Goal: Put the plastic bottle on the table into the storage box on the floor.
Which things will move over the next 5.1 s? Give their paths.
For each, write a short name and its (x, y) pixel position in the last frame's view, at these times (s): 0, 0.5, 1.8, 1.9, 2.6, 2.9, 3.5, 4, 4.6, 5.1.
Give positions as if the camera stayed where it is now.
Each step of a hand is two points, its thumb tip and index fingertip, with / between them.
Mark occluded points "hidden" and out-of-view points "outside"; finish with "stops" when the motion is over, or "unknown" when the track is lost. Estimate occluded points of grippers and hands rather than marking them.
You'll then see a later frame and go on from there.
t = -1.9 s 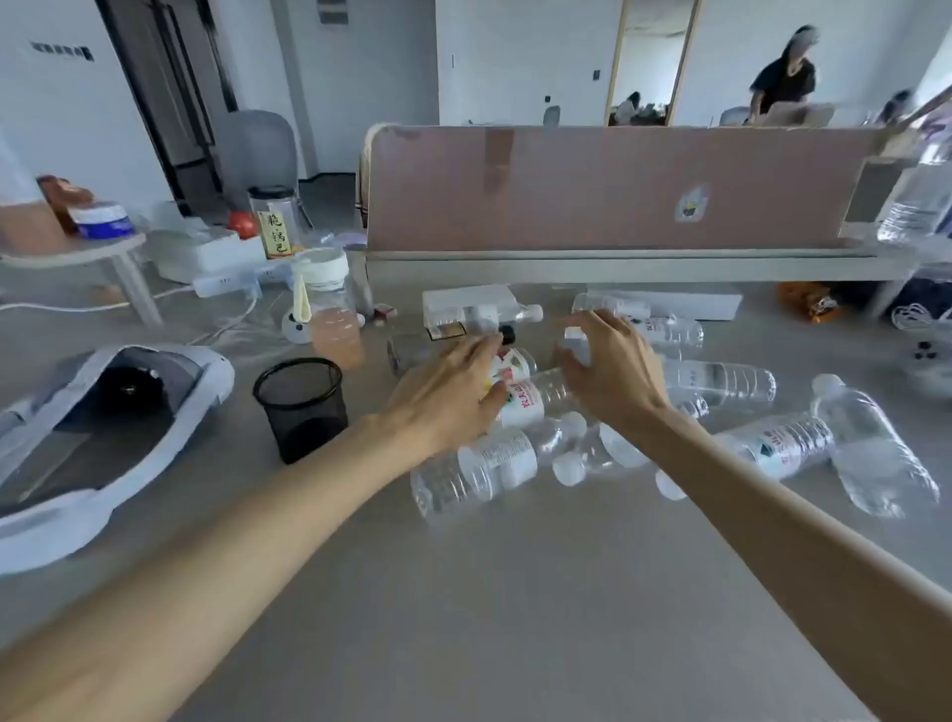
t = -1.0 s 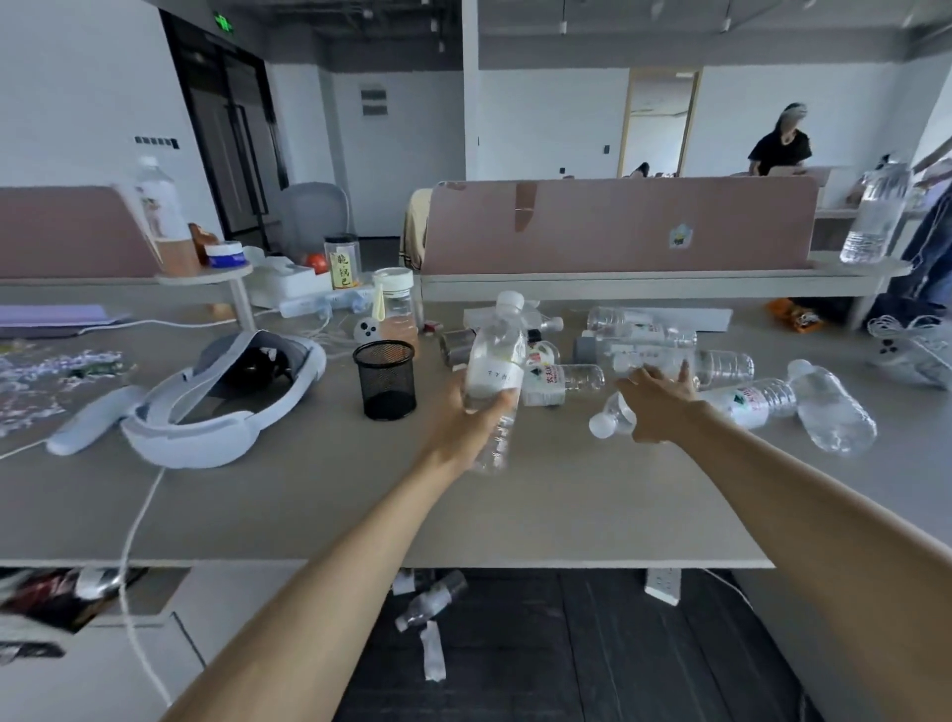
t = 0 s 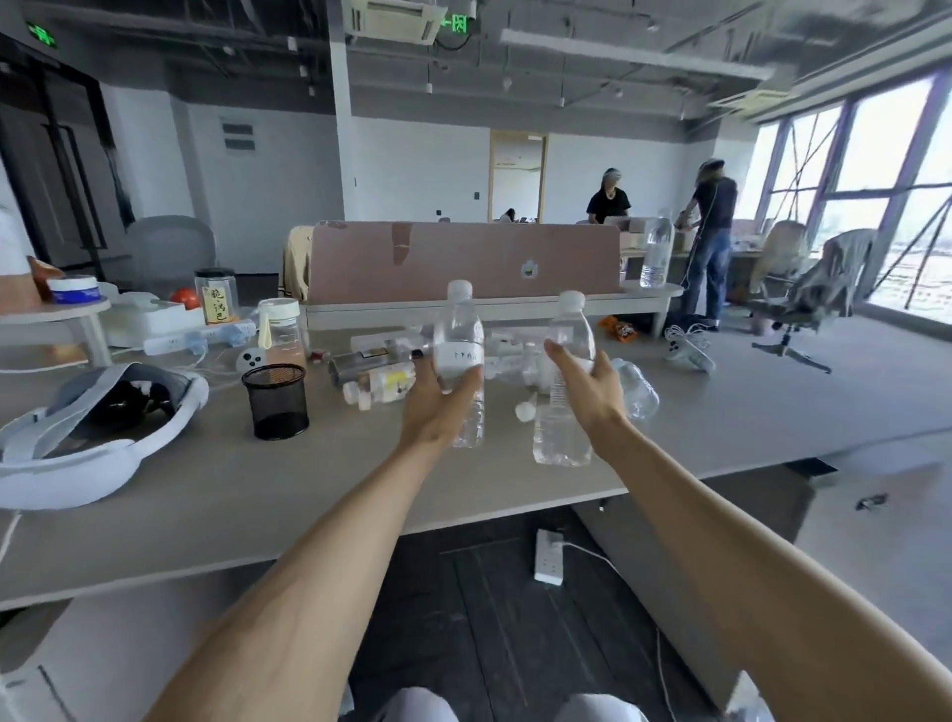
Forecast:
clear bottle with white label: (460, 362) (737, 495) outside outside outside stops
clear water bottle with white cap: (565, 380) (853, 545) outside stops
clear bottle with red and white label: (436, 389) (436, 389) (436, 389) (436, 389) (436, 389) (436, 389) (436, 389) (436, 389) (455, 371) (474, 356)
bottle with yellow fruit label: (387, 384) (387, 384) (387, 384) (387, 384) (387, 384) (387, 384) (387, 384) (387, 384) (387, 384) (407, 378)
left hand: (480, 366)/(452, 355) (779, 521)/(730, 499) outside outside (874, 676)/(837, 640) (758, 540)/(739, 515) (365, 431)/(363, 422) (341, 397)/(341, 394) (359, 384)/(356, 385) (418, 386)/(396, 359)
right hand: (551, 341)/(568, 352) (864, 497)/(858, 523) outside outside outside (833, 569)/(837, 534) (460, 427)/(467, 396) (419, 400)/(428, 359) (429, 367)/(436, 380) (457, 346)/(461, 359)

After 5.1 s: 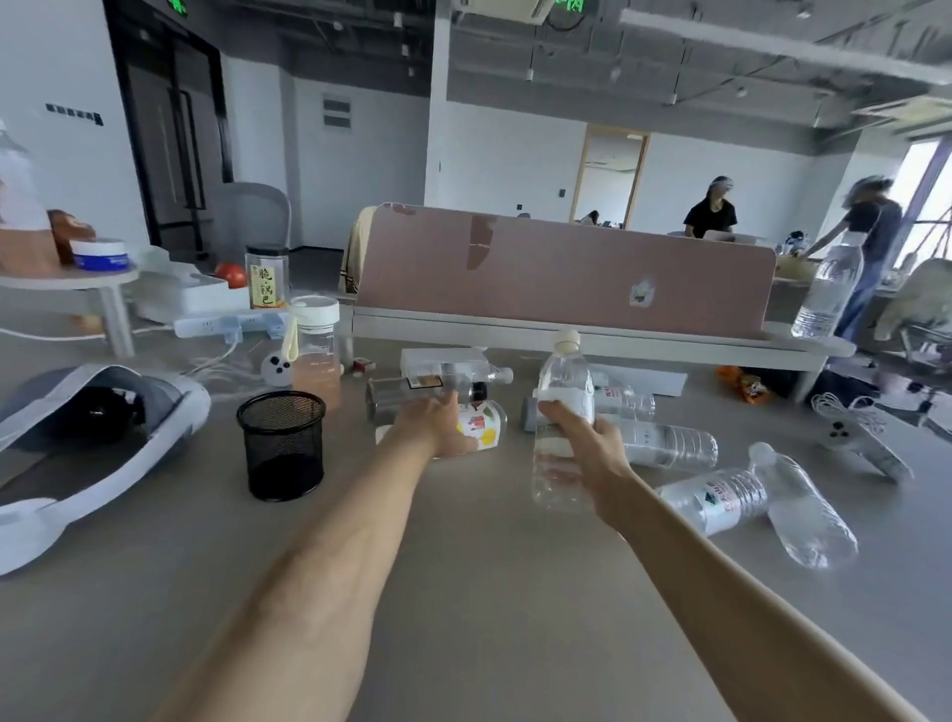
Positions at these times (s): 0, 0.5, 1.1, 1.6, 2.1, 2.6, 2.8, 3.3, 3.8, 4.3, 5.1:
clear bottle with red and white label: (562, 421) (601, 449) outside outside outside outside outside stops
bottle with yellow fruit label: (461, 427) (483, 440) outside outside outside outside outside outside outside stops
left hand: (474, 444)/(450, 397) (515, 435)/(490, 434) outside outside outside outside outside outside outside outside (468, 530)/(474, 516)
right hand: (541, 409)/(543, 425) (585, 439)/(577, 454) outside outside outside outside outside outside outside outside (611, 570)/(606, 523)

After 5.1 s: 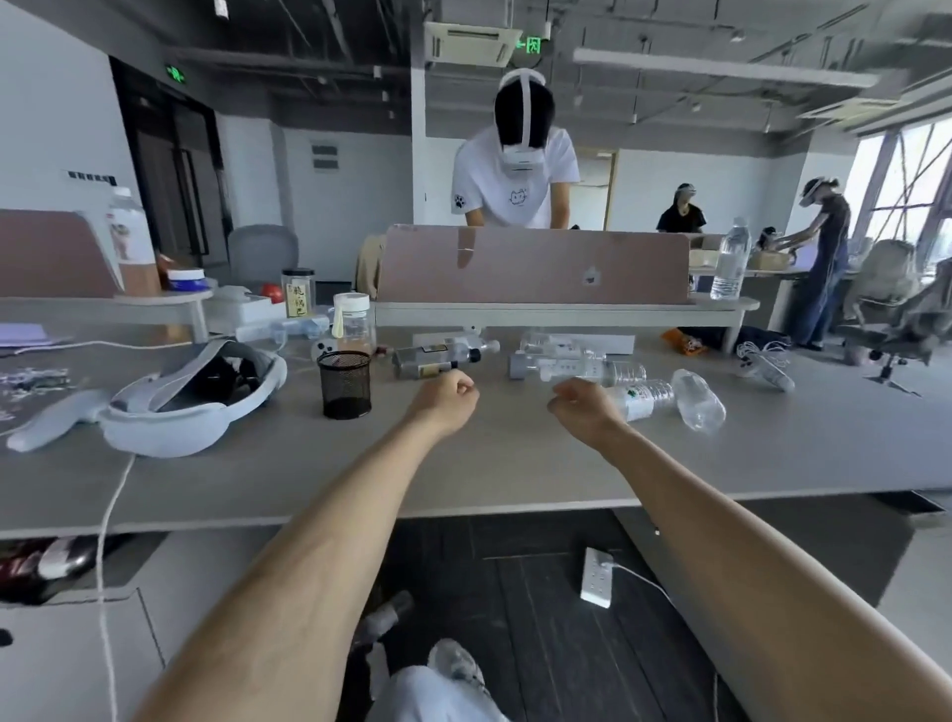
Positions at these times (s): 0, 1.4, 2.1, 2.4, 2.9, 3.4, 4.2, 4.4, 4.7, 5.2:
dark bottle with black cap: (431, 360) (437, 348) (464, 385) (541, 354) (868, 470) outside outside outside outside outside
clear bottle with red, green and white label: (634, 399) (517, 351) (551, 364) (607, 359) outside outside outside outside outside hidden
left hand: (470, 389)/(473, 390) (446, 360)/(433, 331) (478, 386)/(452, 374) (552, 356)/(547, 362) (902, 480)/(859, 472) outside/(925, 710) outside outside outside outside
right hand: (551, 405)/(551, 389) (512, 339)/(509, 351) (541, 347)/(542, 363) (604, 340)/(605, 358) outside outside outside outside outside outside

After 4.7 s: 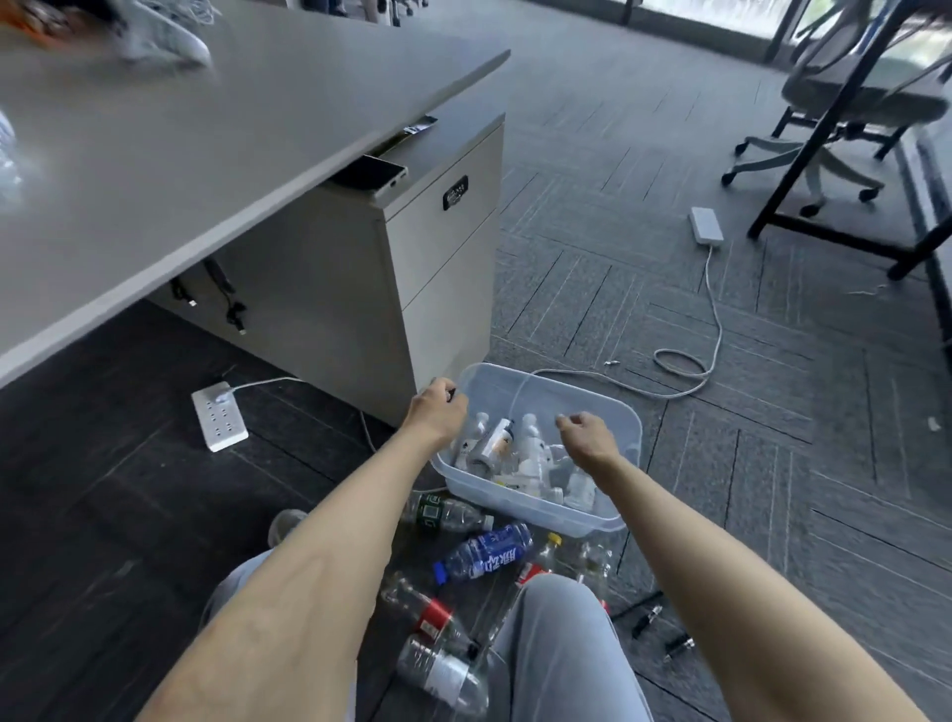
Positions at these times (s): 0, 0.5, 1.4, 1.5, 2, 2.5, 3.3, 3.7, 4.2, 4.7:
clear bottle with red and white label: outside outside outside outside outside outside outside hidden hidden (493, 510)
clear bottle with white label: outside outside outside outside outside outside outside hidden outside (428, 430)
left hand: (461, 390)/(455, 389) (425, 362)/(419, 340) unknown
right hand: (558, 412)/(559, 431) (507, 353)/(499, 360) outside outside outside outside outside outside outside (538, 427)/(523, 424)

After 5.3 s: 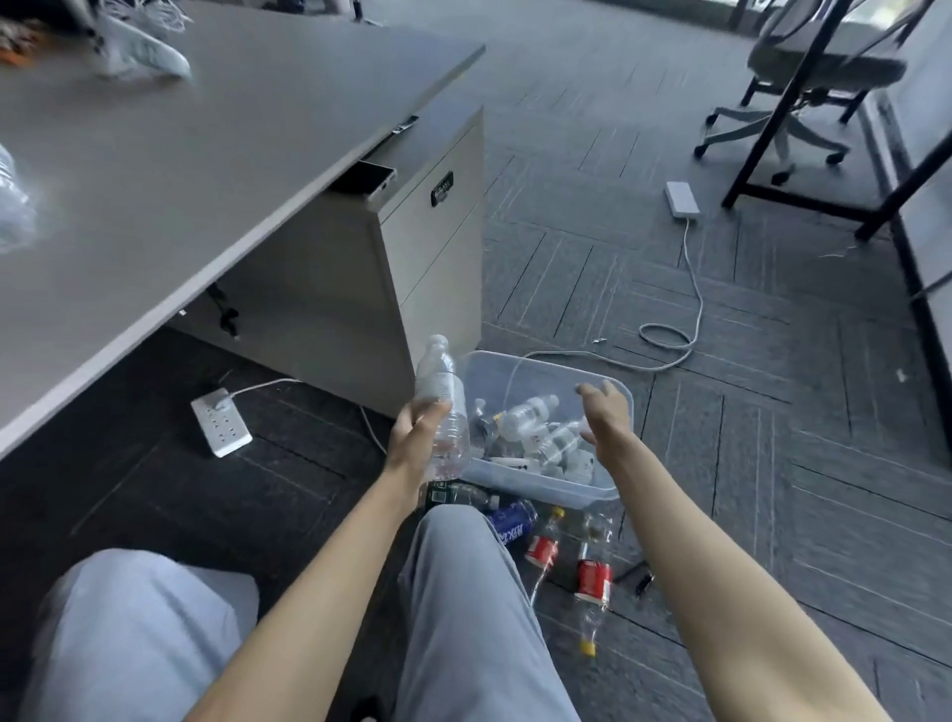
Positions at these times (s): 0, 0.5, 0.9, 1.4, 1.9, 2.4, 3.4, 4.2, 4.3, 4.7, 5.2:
clear bottle with white label: (440, 406) (494, 419) (552, 431) hidden hidden hidden hidden hidden hidden hidden hidden
clear water bottle with white cap: outside outside outside outside outside outside outside (142, 39) (294, 43) (594, 311) (650, 377)
slim clear bottle with gray cap: outside outside outside outside outside outside outside (36, 57) (185, 57) (486, 299) (487, 369)
left hand: (452, 405)/(443, 398) (510, 418)/(486, 405) (536, 415)/(519, 415) (429, 385)/(426, 385) (154, 264)/(173, 229) outside outside (18, 99)/outside (179, 92)/(130, 59) (499, 321)/(460, 304) (506, 384)/(469, 359)
right hand: (579, 388)/(603, 384) (589, 437)/(590, 435) (626, 426)/(618, 420) (532, 368)/(527, 357) (279, 248)/(271, 218) outside outside (83, 76)/(190, 45) (248, 79)/(325, 71) (565, 321)/(601, 317) (635, 394)/(659, 376)

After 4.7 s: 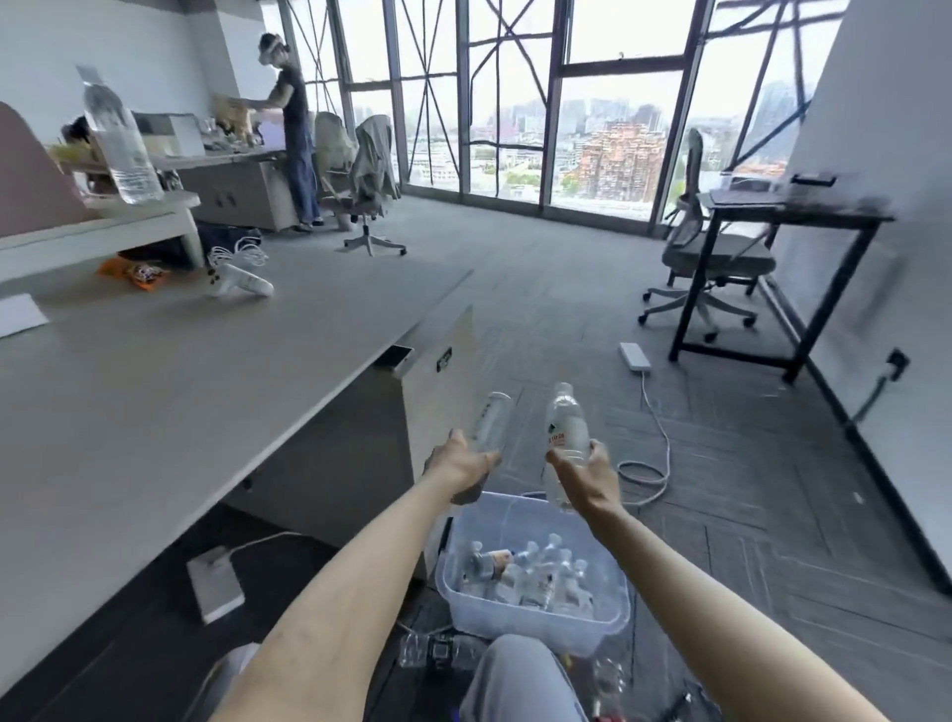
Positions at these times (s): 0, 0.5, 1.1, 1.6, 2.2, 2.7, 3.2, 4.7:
clear water bottle with white cap: (567, 442) (619, 494) (586, 506) (598, 533) (549, 570) hidden hidden hidden
slim clear bottle with gray cap: (485, 439) (487, 503) (486, 564) (486, 564) (486, 564) (486, 564) hidden hidden
left hand: (498, 453)/(467, 443) (505, 511)/(472, 493) (491, 514)/(476, 514) (477, 512)/(463, 508) (461, 481)/(448, 471) (379, 397)/(373, 384) outside outside
right hand: (547, 450)/(573, 447) (608, 507)/(627, 494) (574, 522)/(594, 514) (579, 525)/(601, 537) (572, 498)/(578, 510) (456, 389)/(458, 378) (38, 421)/(40, 398) outside

